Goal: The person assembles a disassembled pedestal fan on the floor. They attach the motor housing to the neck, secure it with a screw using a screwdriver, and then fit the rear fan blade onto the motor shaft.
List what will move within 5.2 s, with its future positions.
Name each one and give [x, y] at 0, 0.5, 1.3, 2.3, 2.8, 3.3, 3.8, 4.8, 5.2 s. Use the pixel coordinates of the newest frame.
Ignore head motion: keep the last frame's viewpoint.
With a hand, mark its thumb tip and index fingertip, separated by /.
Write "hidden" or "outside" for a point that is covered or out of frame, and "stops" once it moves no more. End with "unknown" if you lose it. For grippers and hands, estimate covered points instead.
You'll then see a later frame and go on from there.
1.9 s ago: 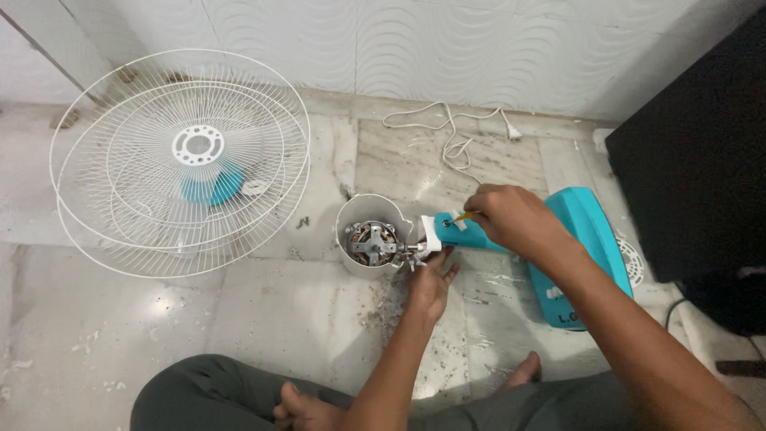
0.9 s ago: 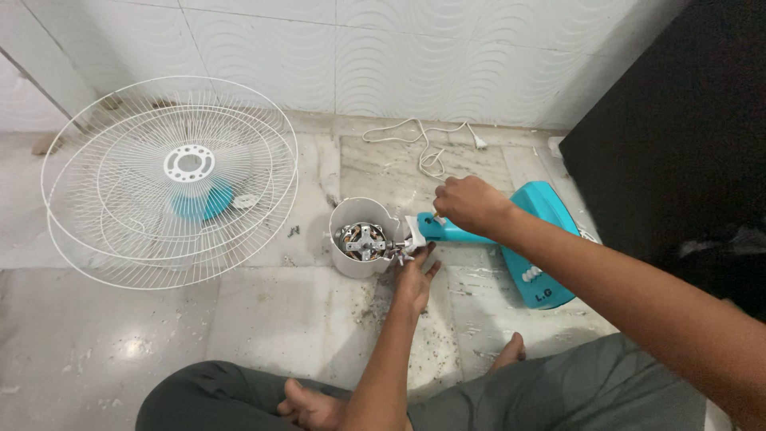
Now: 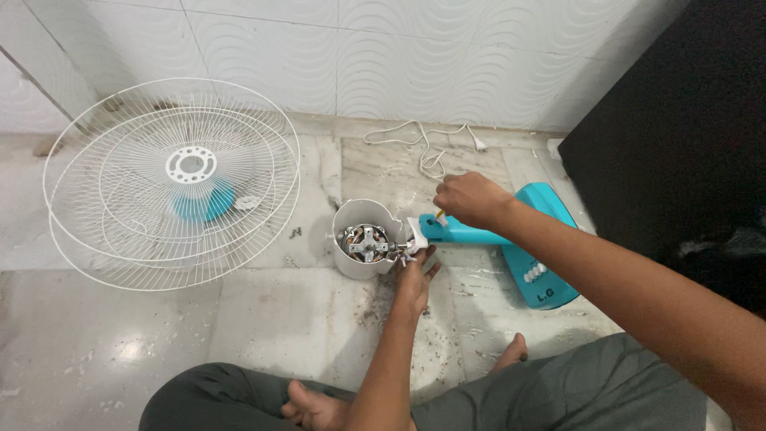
left hand: [423, 248]/[417, 239] [425, 249]/[420, 239] [426, 251]/[419, 240] [427, 250]/[420, 239] [430, 259]/[421, 245] [449, 266]/[428, 239] stops
right hand: [451, 210]/[450, 207] [436, 218]/[444, 219] [442, 219]/[454, 208] [436, 221]/[459, 212] [450, 213]/[447, 211] [439, 223]/[458, 208] [436, 225]/[445, 207] [437, 216]/[451, 208] [442, 218]/[445, 207]

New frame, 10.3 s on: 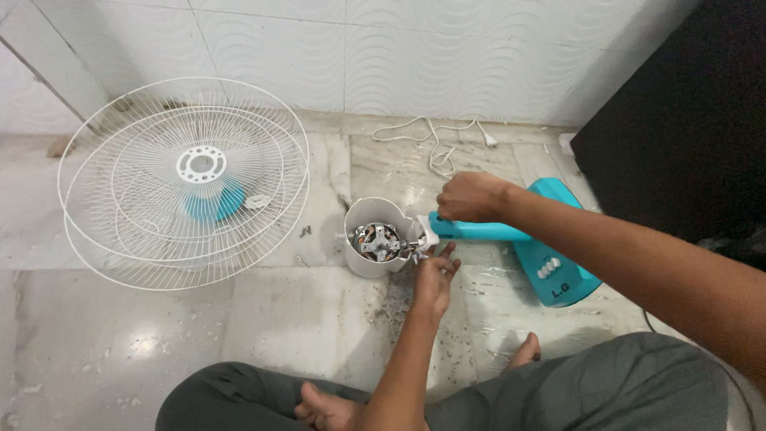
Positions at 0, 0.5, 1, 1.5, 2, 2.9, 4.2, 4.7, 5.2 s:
turquoise fan stand with motor housing: [486, 230] [484, 226] [479, 225] [483, 229] [480, 226] [492, 224] [486, 240] [483, 244] [501, 239]
yellow-handled screwdriver: [444, 213] [442, 214] [442, 213] [445, 212] [443, 208] [474, 236] [500, 233] [491, 237] [467, 250]
left hand: [448, 266]/[434, 236] [447, 261]/[434, 238] [441, 254]/[436, 243] [440, 254]/[438, 245] [440, 254]/[435, 240] [439, 245]/[422, 232] [433, 249]/[410, 232] [430, 250]/[422, 252] [444, 264]/[433, 273]
right hand: [454, 212]/[460, 211] [435, 216]/[444, 208] [447, 211]/[463, 210] [459, 213]/[461, 211] [446, 217]/[448, 211] [480, 244]/[486, 239] [500, 253]/[495, 227] [493, 258]/[489, 229] [460, 256]/[457, 233]

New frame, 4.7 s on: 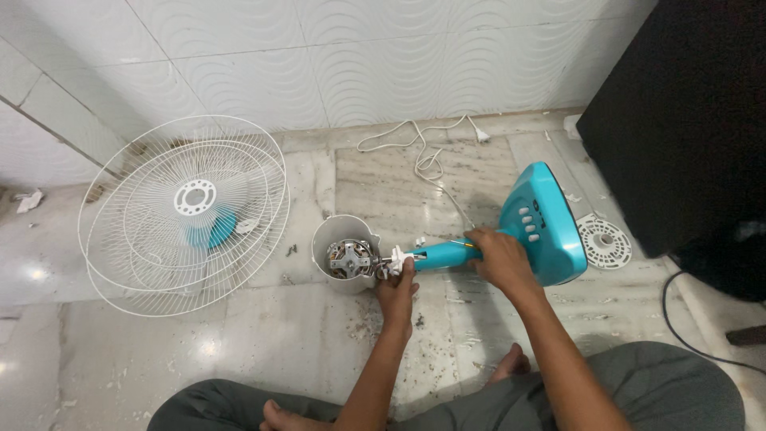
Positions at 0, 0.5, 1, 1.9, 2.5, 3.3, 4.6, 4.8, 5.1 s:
yellow-handled screwdriver: [469, 244] [436, 262] [416, 274] [415, 272] [423, 266] [429, 264] [460, 250] stops
left hand: [409, 262]/[406, 263] [410, 279]/[402, 288] [335, 251]/[306, 238] [328, 267]/[315, 246] [394, 267]/[322, 252] [399, 269]/[327, 261] [392, 270]/[324, 258] stops
right hand: [472, 266]/[466, 236] [428, 269]/[423, 245] [402, 276]/[401, 245] [399, 272]/[402, 248] [405, 270]/[411, 244] [408, 269]/[414, 241] [452, 272]/[455, 238] stops

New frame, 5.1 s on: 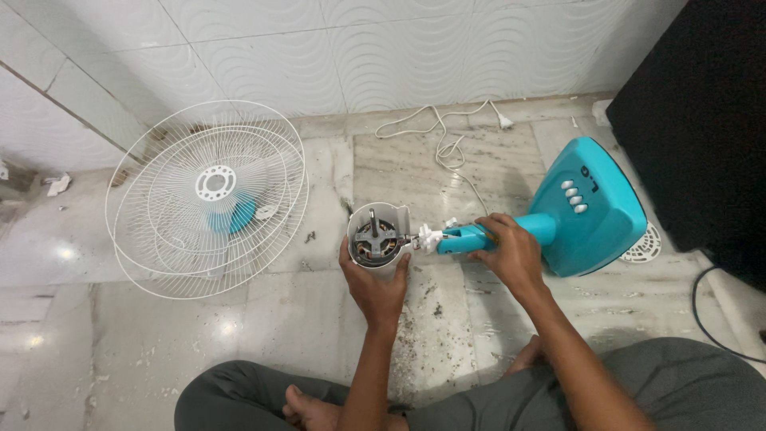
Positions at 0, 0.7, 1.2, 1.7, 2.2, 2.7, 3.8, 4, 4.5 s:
yellow-handled screwdriver: [488, 236] [484, 239] [476, 265] [478, 293] [471, 284] stops
round white perforated motor cover: [643, 244] [643, 244] [643, 244] [643, 244] [637, 229] [643, 233] [446, 239] [438, 248] [409, 250]
left hand: [409, 255]/[345, 239] [409, 255]/[349, 228] [408, 252]/[343, 228] [398, 269]/[359, 261] [433, 293]/[424, 286] [445, 296]/[439, 290] [418, 262]/[442, 257] [434, 266]/[438, 253] [407, 264]/[420, 257]
right hand: [472, 259]/[478, 222] [472, 251]/[477, 216] [462, 260]/[466, 246] [490, 275]/[499, 266] [643, 231]/[649, 213] [645, 217]/[644, 207] [465, 256]/[444, 239] [461, 266]/[443, 249] [452, 265]/[465, 236]

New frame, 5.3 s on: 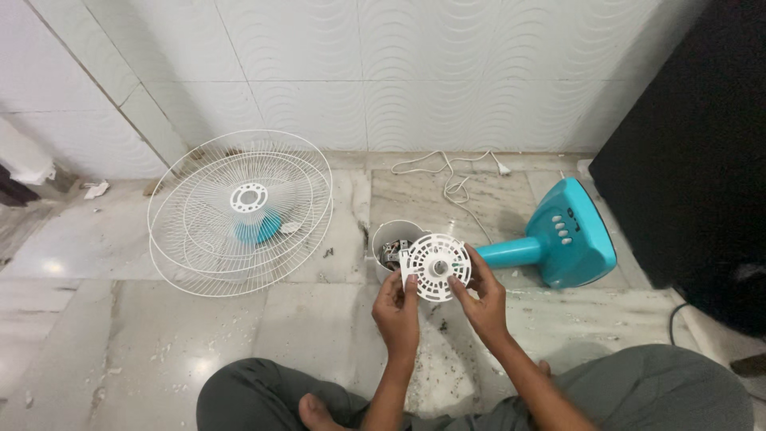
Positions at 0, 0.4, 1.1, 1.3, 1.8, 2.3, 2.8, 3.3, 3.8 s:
round white perforated motor cover: [438, 266] [438, 244] [420, 243] [428, 262] [434, 224] [422, 239] [420, 242] [421, 235] [426, 232]
left hand: [411, 277]/[408, 267] [406, 241]/[401, 236] [404, 238]/[397, 229] [422, 249]/[411, 229] [423, 249]/[402, 214] [403, 254]/[393, 225] [400, 258]/[394, 225] [421, 250]/[410, 223] [428, 242]/[423, 232]
right hand: [450, 280]/[467, 244] [437, 285]/[469, 238] [451, 268]/[456, 251] [455, 267]/[461, 243] [447, 266]/[458, 255] [462, 273]/[467, 265] [441, 276]/[451, 257] [439, 275]/[444, 253] [441, 269]/[447, 248]

